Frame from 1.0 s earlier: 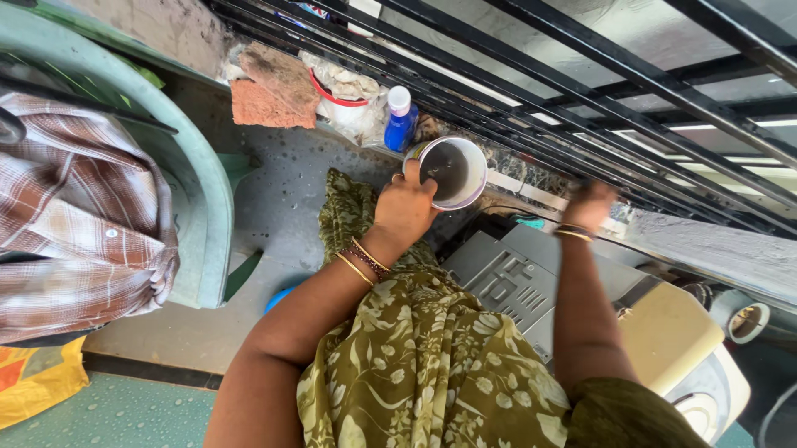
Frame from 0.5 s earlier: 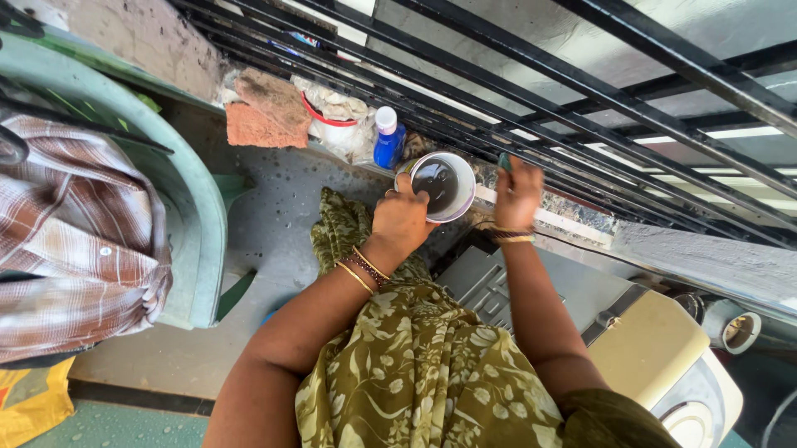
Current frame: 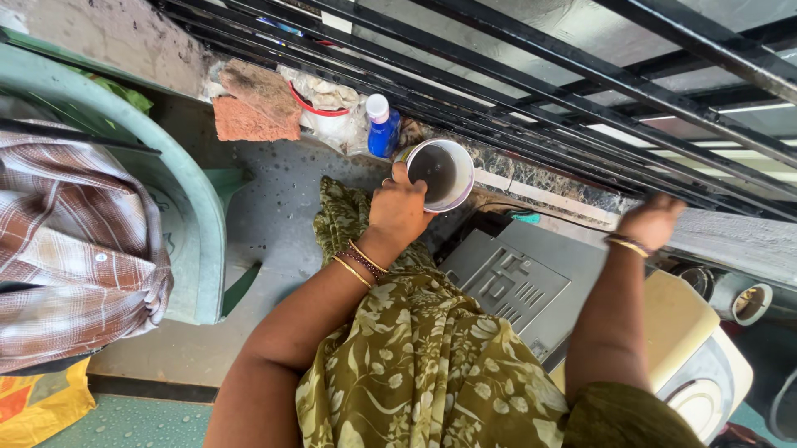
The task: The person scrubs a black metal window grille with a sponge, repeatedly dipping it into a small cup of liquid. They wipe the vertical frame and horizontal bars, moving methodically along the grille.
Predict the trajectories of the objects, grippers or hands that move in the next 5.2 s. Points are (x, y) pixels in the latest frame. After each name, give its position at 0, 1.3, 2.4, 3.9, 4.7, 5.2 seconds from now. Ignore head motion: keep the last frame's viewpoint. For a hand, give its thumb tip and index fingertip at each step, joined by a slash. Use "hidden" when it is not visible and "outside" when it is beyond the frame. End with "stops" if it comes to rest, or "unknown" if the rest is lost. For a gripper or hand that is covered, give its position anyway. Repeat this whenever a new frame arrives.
small green scrub sponge: hidden (520, 146) (495, 128) hidden (631, 172) (740, 217)
right hand: (650, 195)/(652, 193) (530, 154)/(540, 144) (497, 139)/(508, 120) (658, 187)/(670, 181) (647, 174)/(648, 169) (733, 223)/(750, 211)

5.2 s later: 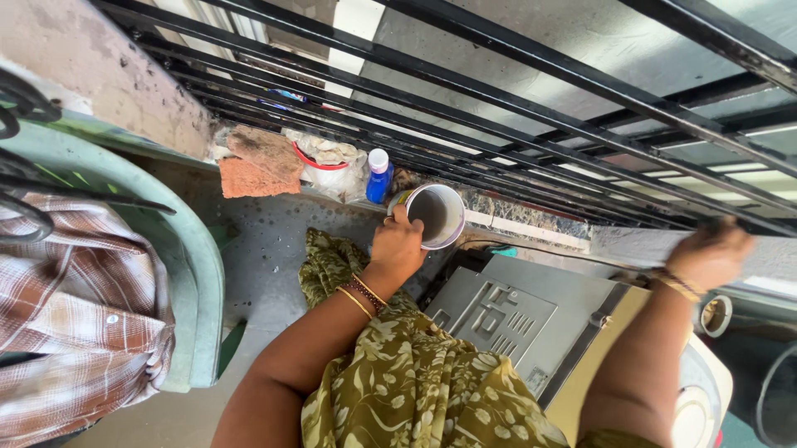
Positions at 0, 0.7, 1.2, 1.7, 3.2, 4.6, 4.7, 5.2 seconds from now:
small green scrub sponge: (710, 227) (507, 150) (604, 178) hidden hidden (540, 148) (599, 145) (624, 125)
left hand: (423, 246)/(412, 231) (423, 246)/(409, 233) (425, 248)/(411, 233) (424, 247)/(410, 232) (427, 248)/(446, 213) (424, 249)/(439, 218) stops
right hand: (705, 232)/(718, 220) (529, 151)/(525, 132) (609, 183)/(607, 176) (768, 250)/(774, 228) (776, 217)/(778, 216) (539, 167)/(541, 153) (579, 153)/(587, 145) (601, 122)/(609, 111)

